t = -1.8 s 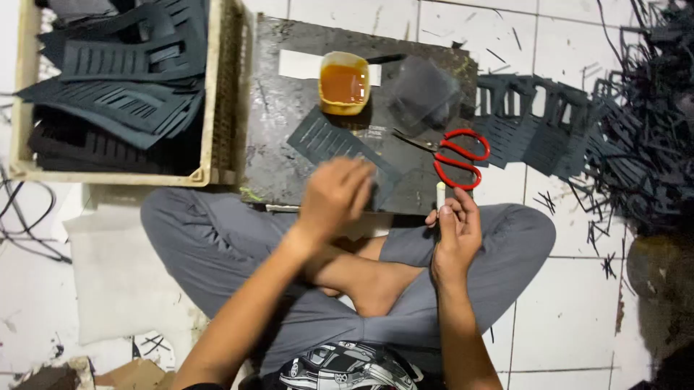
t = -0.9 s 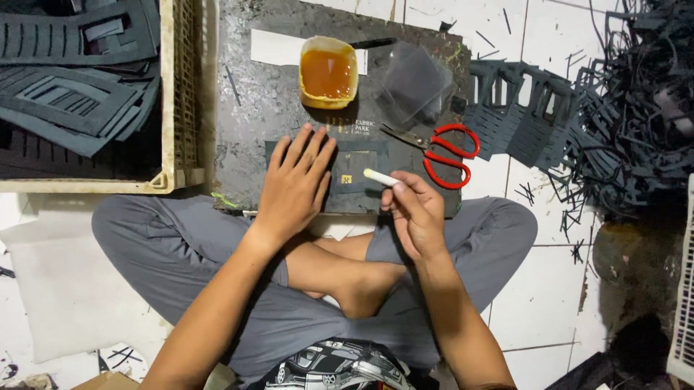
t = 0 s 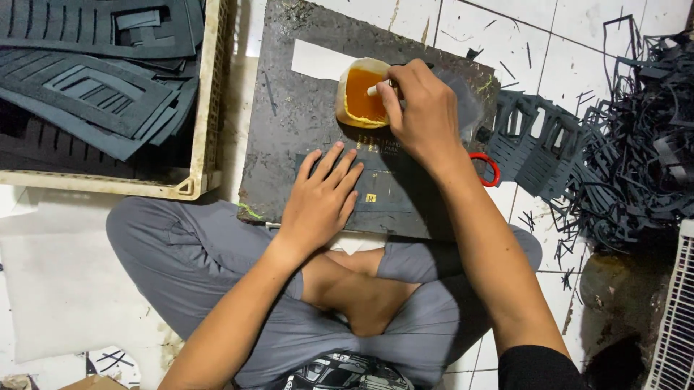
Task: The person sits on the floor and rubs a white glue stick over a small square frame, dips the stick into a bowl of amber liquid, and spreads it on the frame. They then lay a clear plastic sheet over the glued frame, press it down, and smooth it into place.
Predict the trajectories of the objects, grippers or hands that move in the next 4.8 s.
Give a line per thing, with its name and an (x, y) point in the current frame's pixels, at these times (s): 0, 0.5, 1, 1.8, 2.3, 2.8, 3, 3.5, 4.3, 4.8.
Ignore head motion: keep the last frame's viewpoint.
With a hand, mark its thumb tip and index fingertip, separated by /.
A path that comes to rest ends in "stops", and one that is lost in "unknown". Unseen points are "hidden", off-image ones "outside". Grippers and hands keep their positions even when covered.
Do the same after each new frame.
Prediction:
white glue stick: (380, 88) (407, 114) (411, 157) (384, 177) (378, 177) (376, 208) (385, 207) (406, 210) (446, 204) (384, 96)
right hand: (384, 84)/(389, 75) (422, 104)/(422, 107) (429, 150)/(423, 148) (391, 182)/(390, 174) (385, 180)/(382, 176) (382, 210)/(380, 206) (392, 210)/(389, 205) (410, 216)/(410, 211) (445, 209)/(457, 203) (390, 98)/(391, 90)

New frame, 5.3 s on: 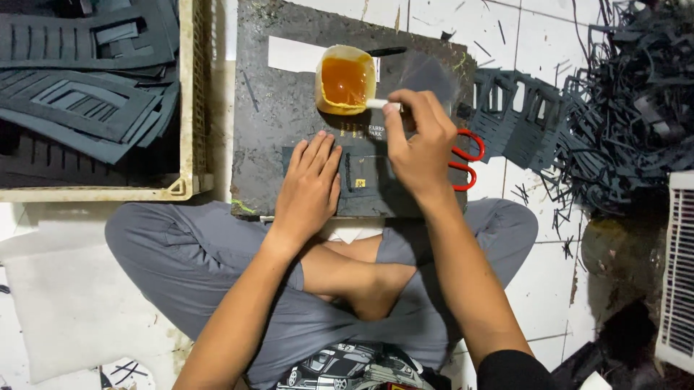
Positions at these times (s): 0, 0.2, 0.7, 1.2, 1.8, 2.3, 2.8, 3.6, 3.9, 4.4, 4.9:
white glue stick: (382, 104) (380, 121) (447, 152) (369, 196) (408, 191) (422, 187) (362, 73) (385, 121) (401, 147) (364, 158) (398, 156)
right hand: (388, 107)/(388, 100) (385, 118)/(384, 116) (465, 157)/(465, 146) (370, 198)/(371, 192) (410, 195)/(410, 192) (426, 190)/(427, 185) (369, 77)/(370, 66) (388, 122)/(388, 115) (408, 151)/(410, 144) (368, 162)/(369, 155) (401, 161)/(401, 156)

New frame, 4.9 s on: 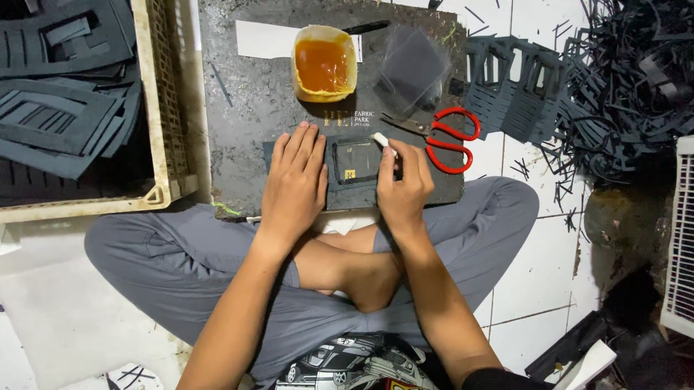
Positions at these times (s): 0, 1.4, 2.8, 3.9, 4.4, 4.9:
white glue stick: (384, 142) (395, 144) (404, 145) (421, 170) (425, 171) (420, 173)
left hand: (323, 163)/(323, 134) (325, 162)/(327, 133) (363, 136)/(373, 135) (364, 135)/(372, 134) (320, 156)/(353, 151) (247, 142)/(264, 134)
right hand: (388, 147)/(387, 142) (398, 149)/(399, 138) (409, 148)/(406, 141) (428, 178)/(427, 168) (428, 180)/(435, 181) (290, 172)/(290, 161)

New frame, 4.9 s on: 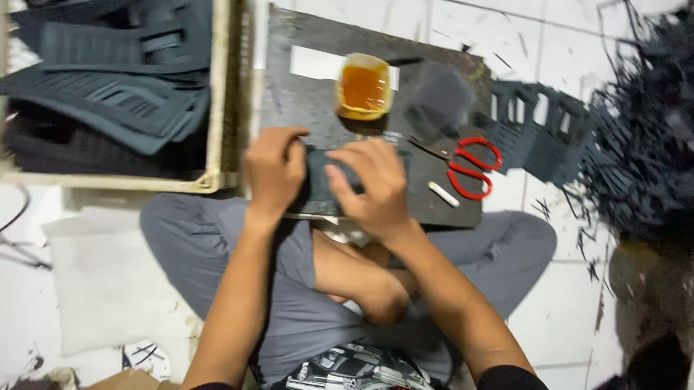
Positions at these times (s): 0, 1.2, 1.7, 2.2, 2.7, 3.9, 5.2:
clear plastic sheet: hidden (444, 99) (415, 204) (407, 222) (414, 216) hidden (379, 173)
left hand: (291, 143)/(306, 137) (378, 168)/(390, 157) (386, 206)/(406, 212) (378, 230)/(404, 226) (393, 242)/(406, 253) (434, 108)/(415, 84) (348, 166)/(350, 171)
right hand: (327, 165)/(328, 156) (462, 124)/(459, 115) (407, 239)/(425, 220) (401, 257)/(415, 230) (409, 252)/(419, 228) (470, 188)/(479, 168) (404, 171)/(406, 158)

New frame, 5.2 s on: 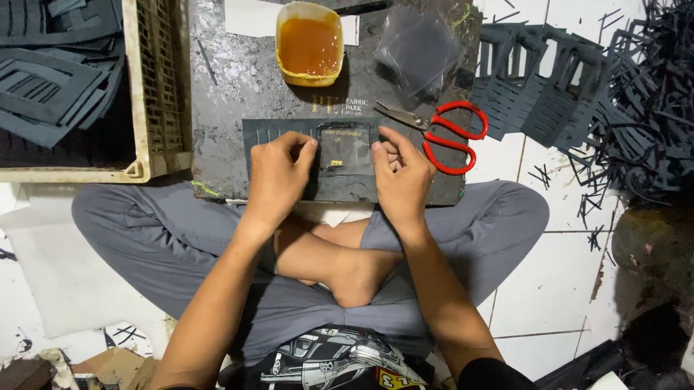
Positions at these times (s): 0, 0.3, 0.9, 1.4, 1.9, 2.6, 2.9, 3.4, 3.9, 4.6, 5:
white glue stick: (422, 178) (422, 178) (422, 178) (422, 178) (422, 178) (422, 178) (422, 178) (393, 166) (416, 155) stops
left hand: (308, 143)/(312, 148) (312, 146)/(312, 154) (314, 145)/(310, 154) (317, 144)/(308, 155) (318, 146)/(308, 155) (291, 146)/(300, 138) (289, 147)/(296, 141) (287, 147)/(296, 142) (304, 151)/(307, 128) (310, 144)/(315, 130) (310, 151)/(318, 132)
right hand: (377, 146)/(379, 131) (378, 144)/(384, 134) (378, 143)/(382, 143) (377, 141)/(379, 143) (375, 143)/(376, 145) (399, 156)/(397, 151) (464, 162)/(458, 151) (401, 172)/(402, 152) (386, 167)/(393, 147) (359, 155)/(358, 128) (362, 172)/(352, 138)

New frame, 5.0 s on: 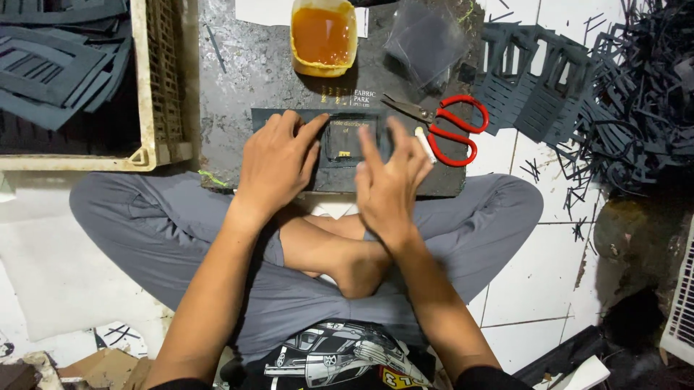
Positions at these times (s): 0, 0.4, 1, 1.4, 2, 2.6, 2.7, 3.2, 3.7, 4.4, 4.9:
left hand: (315, 140)/(324, 121) (330, 157)/(324, 118) (328, 155)/(324, 117) (325, 158)/(323, 119) (324, 157)/(313, 106) (323, 105)/(299, 87) (322, 106)/(298, 87) (321, 104)/(297, 86) (321, 105)/(298, 89) (320, 104)/(297, 91) (323, 154)/(313, 106)
right hand: (366, 161)/(357, 127) (347, 181)/(338, 154) (380, 169)/(381, 141) (368, 160)/(375, 129) (373, 151)/(386, 115) (334, 146)/(324, 124) (334, 150)/(324, 127) (335, 179)/(319, 159) (338, 181)/(329, 157) (361, 177)/(355, 157) (351, 175)/(346, 153)

